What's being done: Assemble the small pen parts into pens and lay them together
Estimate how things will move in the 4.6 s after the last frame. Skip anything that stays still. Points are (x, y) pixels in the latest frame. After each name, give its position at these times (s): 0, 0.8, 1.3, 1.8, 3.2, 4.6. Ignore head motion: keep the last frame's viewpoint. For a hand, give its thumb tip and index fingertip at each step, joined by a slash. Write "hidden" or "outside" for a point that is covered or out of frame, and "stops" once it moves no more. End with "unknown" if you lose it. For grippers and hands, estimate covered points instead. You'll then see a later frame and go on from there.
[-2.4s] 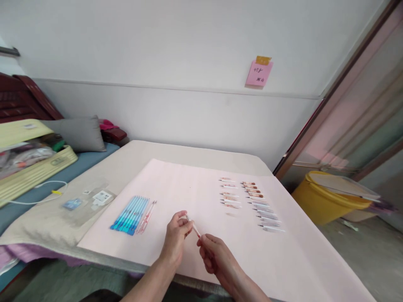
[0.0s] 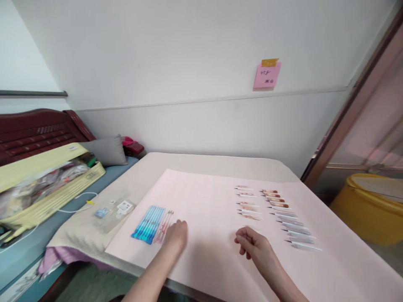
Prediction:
pink patterned pen barrel: (249, 225) (249, 225) (250, 224) (234, 237) (225, 235) (225, 235)
white pen grip: hidden hidden hidden hidden (211, 251) (195, 230)
thin white pen refill: hidden hidden hidden (230, 232) (230, 224) (212, 244)
left hand: (184, 232)/(188, 232) (220, 263)/(223, 261) (221, 264)/(224, 262) (219, 249)/(218, 250) (212, 242)/(210, 244) (194, 225)/(192, 226)
right hand: (238, 236)/(237, 239) (262, 231)/(259, 229) (260, 232)/(257, 231) (240, 239)/(236, 240) (240, 234)/(237, 238) (231, 253)/(223, 255)

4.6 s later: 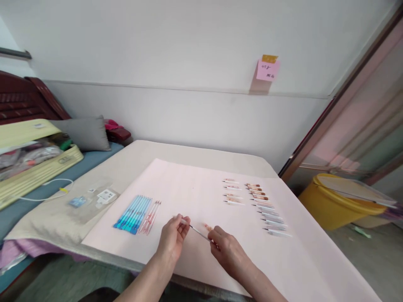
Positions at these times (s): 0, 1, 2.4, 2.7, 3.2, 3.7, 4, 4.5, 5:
pink patterned pen barrel: (208, 227) (211, 230) (204, 230) (202, 234) (202, 233) (201, 237) (199, 234) stops
white pen grip: (183, 221) (185, 225) (172, 216) (181, 221) (182, 220) (182, 218) (182, 219) (184, 218) (187, 220)
thin white pen refill: (200, 233) (195, 232) (187, 222) (192, 227) (192, 226) (192, 227) (192, 227) (192, 227) hidden
left hand: (182, 215)/(180, 216) (191, 224)/(188, 224) (179, 214)/(176, 216) (188, 218)/(186, 221) (189, 218)/(188, 220) (188, 216)/(188, 218) (189, 217)/(188, 220) (189, 217)/(189, 221) (187, 216)/(188, 216)
right hand: (217, 241)/(209, 243) (216, 227)/(216, 234) (213, 234)/(211, 238) (211, 237)/(209, 241) (211, 237)/(209, 242) (206, 238)/(203, 239) (203, 240)/(199, 235) (202, 235)/(201, 244) (203, 233)/(201, 243)

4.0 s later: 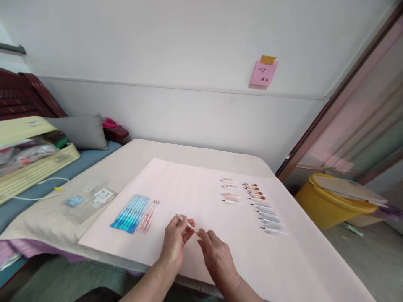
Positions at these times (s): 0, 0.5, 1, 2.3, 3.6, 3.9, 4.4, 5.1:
left hand: (187, 216)/(186, 219) (188, 216)/(187, 220) (186, 215)/(186, 215) (184, 215)/(182, 209) (190, 218)/(186, 210) (191, 220)/(189, 214) (186, 214)/(185, 216) (193, 221)/(193, 220)
right hand: (201, 239)/(197, 234) (201, 234)/(199, 243) (201, 232)/(199, 242) (201, 233)/(200, 242) (203, 236)/(201, 242) (203, 236)/(200, 242) (198, 246)/(194, 231) (201, 257)/(196, 245)

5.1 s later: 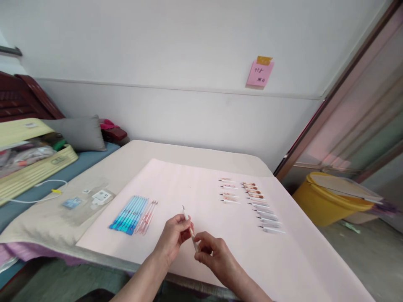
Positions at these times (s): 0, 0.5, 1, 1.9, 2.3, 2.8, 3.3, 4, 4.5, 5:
pink patterned pen barrel: (193, 240) (181, 236) hidden hidden hidden (150, 228) stops
white pen grip: (186, 215) (181, 212) (164, 212) (157, 205) stops
thin white pen refill: hidden hidden hidden hidden hidden hidden hidden (227, 201) (223, 204) (211, 220)
left hand: (191, 221)/(191, 220) (183, 218)/(182, 219) (174, 228)/(178, 226) (151, 211)/(151, 214) (154, 213)/(152, 215) (149, 213)/(150, 216) (171, 212)/(169, 216) (197, 239)/(200, 238) (201, 240)/(204, 240) (204, 240)/(204, 242)
right hand: (199, 257)/(194, 244) (203, 245)/(198, 243) (212, 236)/(208, 237) (218, 230)/(217, 235) (218, 230)/(217, 235) (219, 229)/(218, 233) (228, 223)/(226, 225) (237, 209)/(241, 197) (231, 210)/(229, 210) (218, 230)/(215, 227)

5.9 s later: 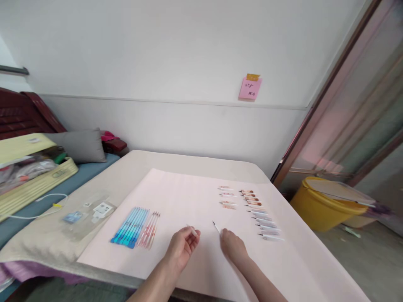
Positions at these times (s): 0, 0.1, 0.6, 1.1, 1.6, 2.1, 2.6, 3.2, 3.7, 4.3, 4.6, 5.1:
pink patterned pen barrel: (229, 207) (229, 207) (229, 207) (229, 207) (229, 207) (229, 207) (229, 210) (202, 232) (201, 235) (203, 240) (204, 239) (201, 237)
white pen grip: (192, 230) (190, 230) (183, 225) (186, 224) (191, 228) (188, 227) (187, 226) (173, 221) (177, 221) (186, 223) stops
thin white pen refill: (217, 229) (217, 230) (197, 239) (196, 238) (198, 239) (198, 237) (199, 236) (187, 227) (189, 228) (195, 231) (196, 232) hidden
left hand: (192, 227)/(191, 228) (189, 226)/(188, 226) (182, 220)/(180, 222) (190, 221)/(189, 225) (194, 227)/(195, 231) (192, 227)/(190, 229) (191, 224)/(189, 227) (179, 219)/(177, 221) (182, 220)/(179, 222) (190, 222)/(191, 225) (192, 223)/(191, 225) (191, 223)/(190, 220)
right hand: (224, 237)/(223, 237) (223, 238)/(222, 240) (209, 247)/(208, 252) (206, 246)/(206, 251) (205, 246)/(207, 247) (229, 217)/(227, 214) (233, 214)/(232, 210) (209, 235)/(205, 236) (210, 240)/(207, 243) (207, 238)/(204, 245) (204, 238)/(202, 240) (201, 238)/(202, 245)

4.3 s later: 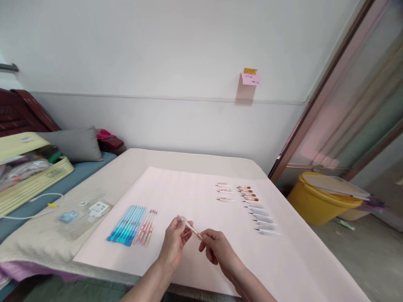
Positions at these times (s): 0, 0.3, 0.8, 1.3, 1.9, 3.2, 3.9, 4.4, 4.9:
left hand: (186, 219)/(187, 222) (187, 220)/(187, 221) (186, 220)/(186, 217) stops

